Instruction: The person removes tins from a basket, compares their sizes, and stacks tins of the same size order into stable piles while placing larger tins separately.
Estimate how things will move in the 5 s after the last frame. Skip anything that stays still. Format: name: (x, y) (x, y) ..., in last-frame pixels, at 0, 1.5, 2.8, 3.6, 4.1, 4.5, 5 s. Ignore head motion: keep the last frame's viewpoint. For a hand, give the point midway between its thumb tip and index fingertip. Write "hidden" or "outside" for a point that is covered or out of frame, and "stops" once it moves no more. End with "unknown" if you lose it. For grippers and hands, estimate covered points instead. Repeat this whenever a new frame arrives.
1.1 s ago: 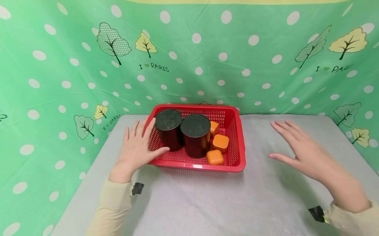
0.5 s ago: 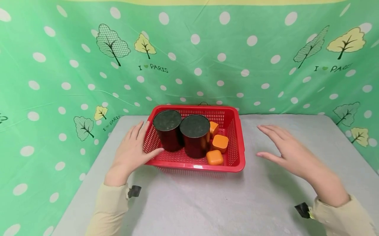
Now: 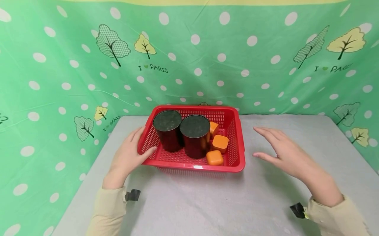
left hand: (147, 137) (134, 140) stops
right hand: (253, 142) (236, 137) (222, 131) (217, 135) (216, 139) (215, 139) (207, 131)

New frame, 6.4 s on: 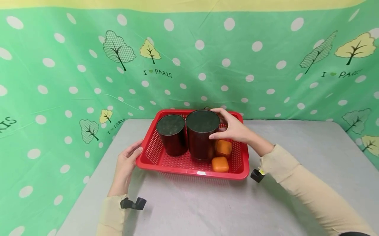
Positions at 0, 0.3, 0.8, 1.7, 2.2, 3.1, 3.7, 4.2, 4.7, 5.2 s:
large black cylindrical tin: (203, 134) (214, 120) (262, 103) (306, 110) (312, 116) (311, 123) stops
right hand: (207, 124) (223, 109) (275, 94) (321, 104) (328, 110) (327, 117) (326, 120) (330, 122) (330, 126) (323, 127)

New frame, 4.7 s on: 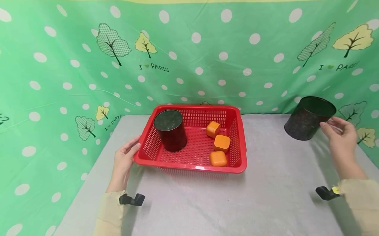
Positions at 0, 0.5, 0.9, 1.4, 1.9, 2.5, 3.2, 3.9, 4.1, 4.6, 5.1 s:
right hand: (328, 120) (322, 121) (305, 120) (285, 120) (264, 118) (240, 123) (211, 128) (187, 125) (181, 121) (173, 118) (168, 121)

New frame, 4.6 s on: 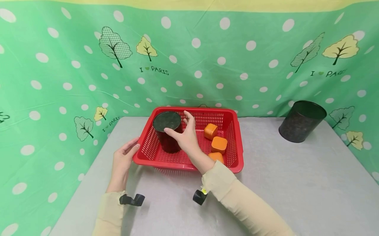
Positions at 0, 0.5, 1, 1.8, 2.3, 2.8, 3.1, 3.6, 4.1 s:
large black cylindrical tin: (169, 132) (168, 132) (169, 132) (169, 132) (171, 131) (187, 132) (199, 129) (223, 118) (249, 111)
right hand: (173, 119) (167, 121) (169, 123) (168, 122) (173, 123) (191, 123) (205, 120) (233, 110) (265, 106)

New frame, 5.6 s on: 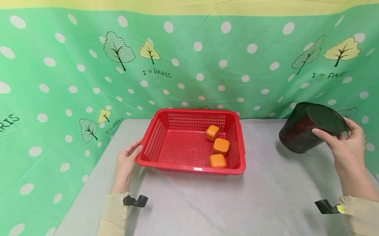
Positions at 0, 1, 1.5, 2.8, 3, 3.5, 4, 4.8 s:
large black cylindrical tin: (312, 129) (309, 142) stops
right hand: (331, 125) (327, 137) (325, 138) (328, 131) (315, 131) (286, 132) (260, 134) (232, 124)

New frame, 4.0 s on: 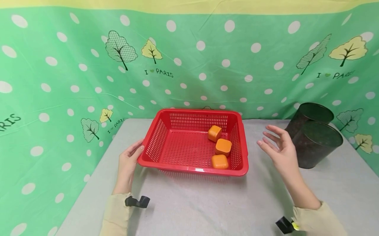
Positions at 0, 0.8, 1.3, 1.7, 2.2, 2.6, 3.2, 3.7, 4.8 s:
small orange square tin: (214, 133) (214, 133) (214, 133) (214, 133) (214, 133) (214, 133) (212, 135) (199, 136) (195, 142)
right hand: (263, 135) (235, 124) (223, 110) (215, 97) (206, 109) (205, 120) (208, 132) (193, 133) (193, 135)

